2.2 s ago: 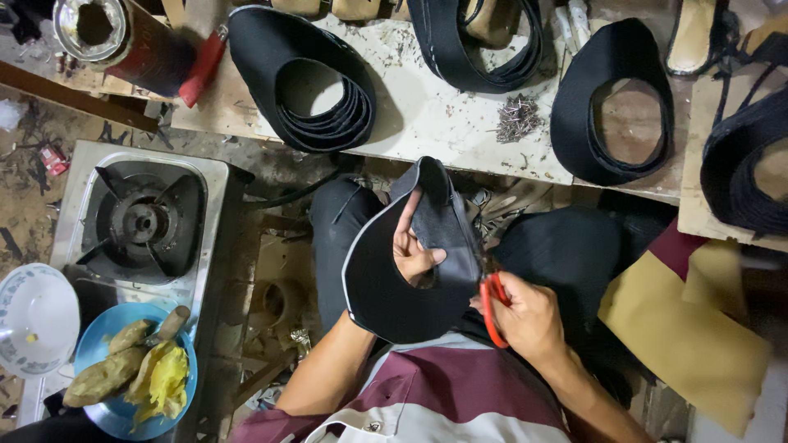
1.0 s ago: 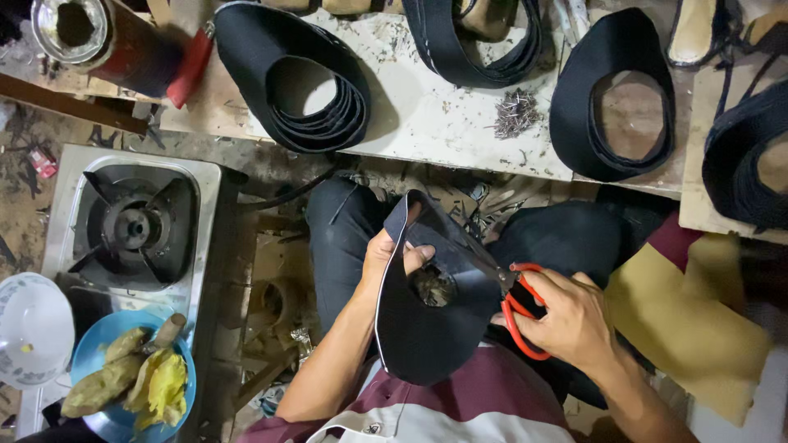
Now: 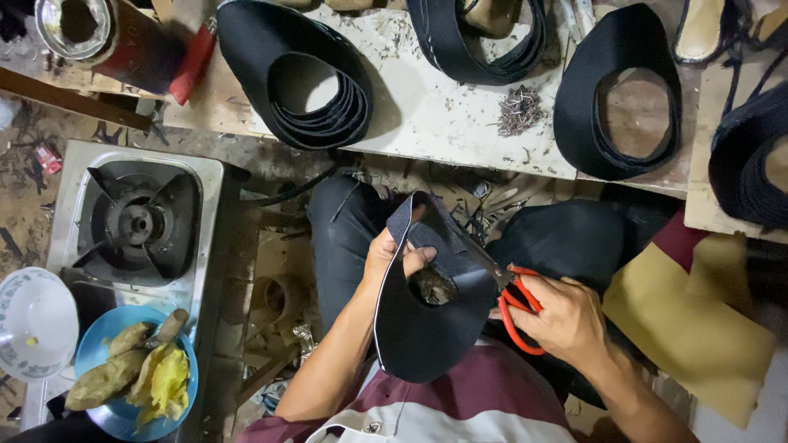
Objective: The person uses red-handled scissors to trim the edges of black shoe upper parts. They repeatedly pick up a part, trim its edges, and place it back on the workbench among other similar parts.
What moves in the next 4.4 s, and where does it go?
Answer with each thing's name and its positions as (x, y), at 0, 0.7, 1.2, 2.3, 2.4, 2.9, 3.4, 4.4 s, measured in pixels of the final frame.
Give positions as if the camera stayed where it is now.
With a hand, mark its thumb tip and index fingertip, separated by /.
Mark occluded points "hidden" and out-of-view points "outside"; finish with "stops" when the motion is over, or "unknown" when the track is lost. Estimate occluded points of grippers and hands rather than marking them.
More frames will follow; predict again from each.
red-handled scissors: (505, 279) (499, 275) (521, 264) (523, 268) (547, 243) (554, 208) (572, 202) (520, 291)
black shoe upper: (428, 295) (426, 294) (406, 280) (433, 215) (462, 223) (475, 239) (485, 263) (430, 298)
left hand: (434, 254)/(426, 210) (434, 260)/(428, 213) (426, 257)/(419, 203) (448, 253)/(456, 233) (448, 260)/(458, 246) (446, 291)/(455, 277) (449, 296)/(456, 239) (417, 292)/(445, 240)
right hand: (499, 314)/(512, 286) (499, 302)/(505, 282) (502, 294)/(519, 268) (491, 290)/(502, 264) (501, 281)/(515, 253) (500, 257)/(513, 230) (515, 238)/(532, 213) (524, 327)/(536, 278)

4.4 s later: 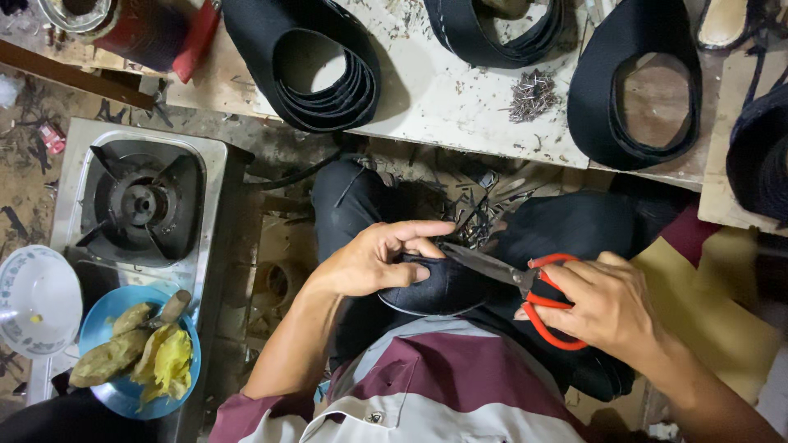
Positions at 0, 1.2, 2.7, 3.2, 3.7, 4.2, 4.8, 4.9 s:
red-handled scissors: (524, 281) (531, 287) (518, 291) (518, 289) (557, 256) (568, 249) (579, 250) (576, 240)
black shoe upper: (433, 285) (427, 280) (430, 294) (430, 295) (445, 266) (503, 237) (351, 236) (371, 273)
left hand: (420, 279)/(451, 228) (416, 270)/(449, 217) (421, 279)/(458, 225) (420, 278)/(459, 222) (414, 253)/(444, 204) (439, 292)/(459, 267) (432, 221)/(430, 202) (432, 214)/(433, 197)
right hand: (527, 317)/(541, 269) (533, 317)/(554, 270) (516, 318)/(544, 275) (520, 317)/(544, 273) (534, 289)/(557, 259) (515, 292)/(534, 289) (520, 273)/(534, 248) (525, 265)/(538, 240)

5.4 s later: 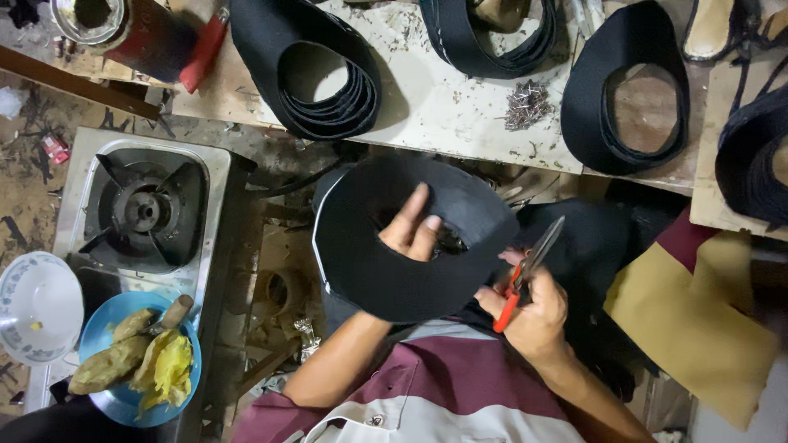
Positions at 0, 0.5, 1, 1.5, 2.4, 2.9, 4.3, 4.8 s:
red-handled scissors: (520, 278) (506, 231) (507, 235) (518, 237) (509, 300) (509, 290) (504, 277) (503, 276)
black shoe upper: (409, 240) (461, 309) (468, 277) (437, 258) (369, 258) (388, 257) (400, 261) (399, 263)
left hand: (434, 224)/(426, 195) (442, 283)/(451, 280) (443, 242)/(441, 211) (449, 258)/(443, 226) (424, 231)/(376, 186) (425, 243)/(385, 186) (441, 259)/(403, 200) (438, 257)/(393, 198)
right hand: (485, 281)/(511, 255) (509, 269)/(513, 239) (484, 275)/(494, 256) (495, 262)/(510, 243) (505, 335)/(529, 303) (497, 327)/(524, 309) (499, 310)/(517, 295) (494, 310)/(521, 284)

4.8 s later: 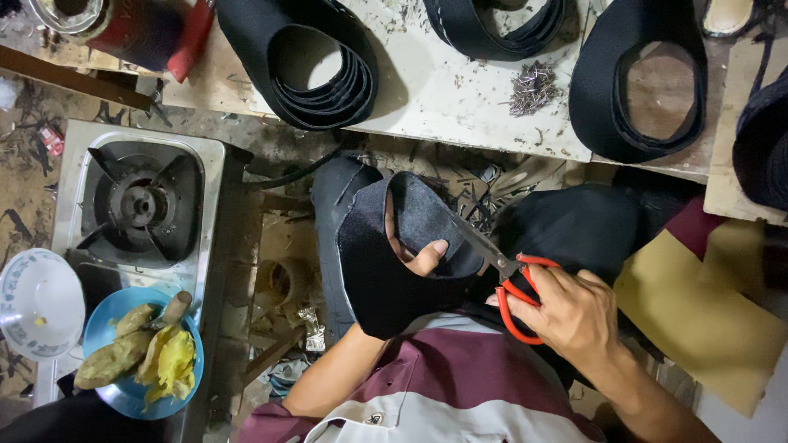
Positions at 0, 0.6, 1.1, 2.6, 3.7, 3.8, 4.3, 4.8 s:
red-handled scissors: (506, 267) (507, 262) (505, 261) (504, 262) (504, 274) (491, 259) (586, 204) (607, 232)
black shoe upper: (400, 255) (407, 257) (414, 264) (416, 273) (443, 243) (450, 245) (542, 273) (522, 234)
left hand: (439, 248)/(393, 188) (433, 241)/(424, 193) (425, 229)/(454, 225) (431, 243)/(459, 237) (450, 235)/(448, 240) (455, 236)/(458, 232) (411, 236)/(433, 201) (421, 258)/(432, 242)
right hand: (497, 301)/(525, 275) (499, 295)/(529, 272) (497, 298)/(518, 282) (505, 296)/(522, 268) (482, 307)/(486, 270) (475, 303)/(475, 267) (601, 261)/(569, 250) (583, 233)/(570, 230)

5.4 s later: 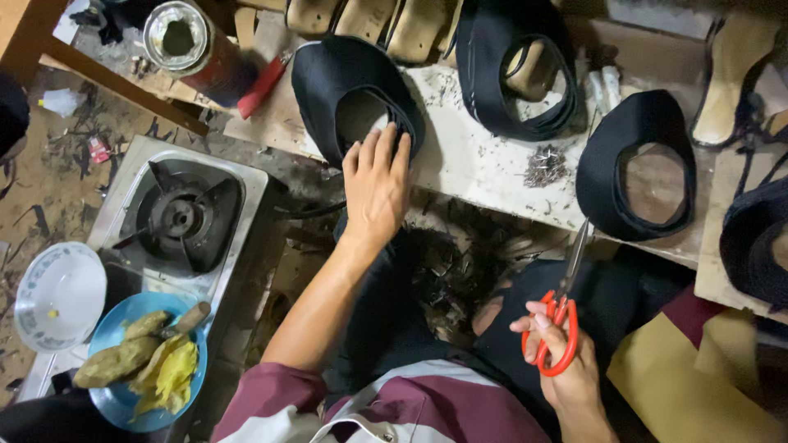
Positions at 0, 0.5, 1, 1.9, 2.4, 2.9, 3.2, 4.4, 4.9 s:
red-handled scissors: (561, 299) (542, 305) (532, 304) (528, 304) (515, 305) (519, 313) (520, 311) (535, 273) (533, 282)
black shoe upper: (513, 62) (513, 62) (513, 62) (513, 62) (513, 62) (513, 62) (513, 62) (438, 302) (457, 286)
left hand: (400, 167)/(402, 129) (398, 198)/(382, 159) (402, 199)/(397, 172) (399, 192)/(395, 172) (386, 182)/(381, 167) (424, 193)/(427, 160) (488, 186)/(513, 133) (459, 246)/(469, 240) (478, 295)/(468, 227)
right hand: (544, 320)/(531, 306) (523, 329)/(514, 317) (518, 327)/(510, 316) (512, 327)/(505, 317) (497, 326)/(494, 318) (499, 332)/(497, 323) (500, 330)/(497, 321) (503, 307)/(517, 286) (505, 309)/(522, 289)

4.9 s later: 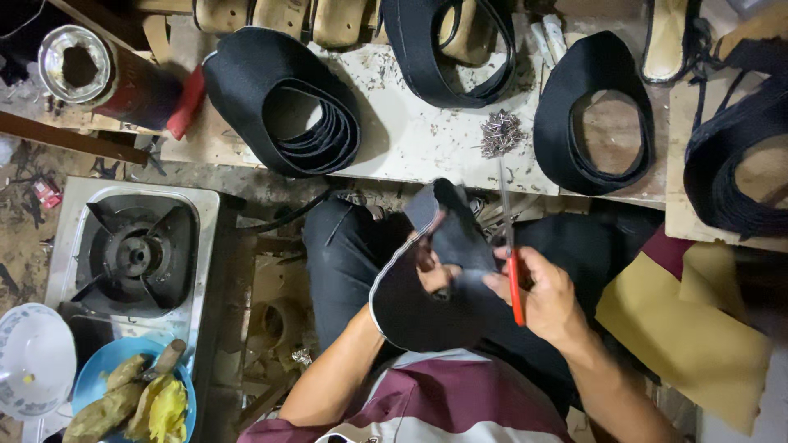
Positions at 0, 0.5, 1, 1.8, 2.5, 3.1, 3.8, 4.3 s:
red-handled scissors: (511, 249) (510, 286) (523, 283) (502, 287) (481, 281) (481, 287) (496, 268) (485, 266)
black shoe upper: (433, 271) (408, 265) (382, 228) (415, 257) (417, 254) (416, 256) (417, 272) (420, 319)
left hand: (461, 271)/(439, 205) (423, 251)/(418, 202) (415, 260)/(407, 183) (424, 249)/(416, 211) (431, 271)/(414, 220) (432, 270)/(417, 209) (440, 262)/(447, 238) (438, 255)/(436, 240)
right hand: (488, 281)/(502, 257) (511, 326)/(523, 278) (530, 319)/(541, 269) (493, 320)/(511, 282) (477, 317)/(494, 277) (476, 313)/(486, 293) (480, 301)/(479, 294) (462, 299)/(482, 294)

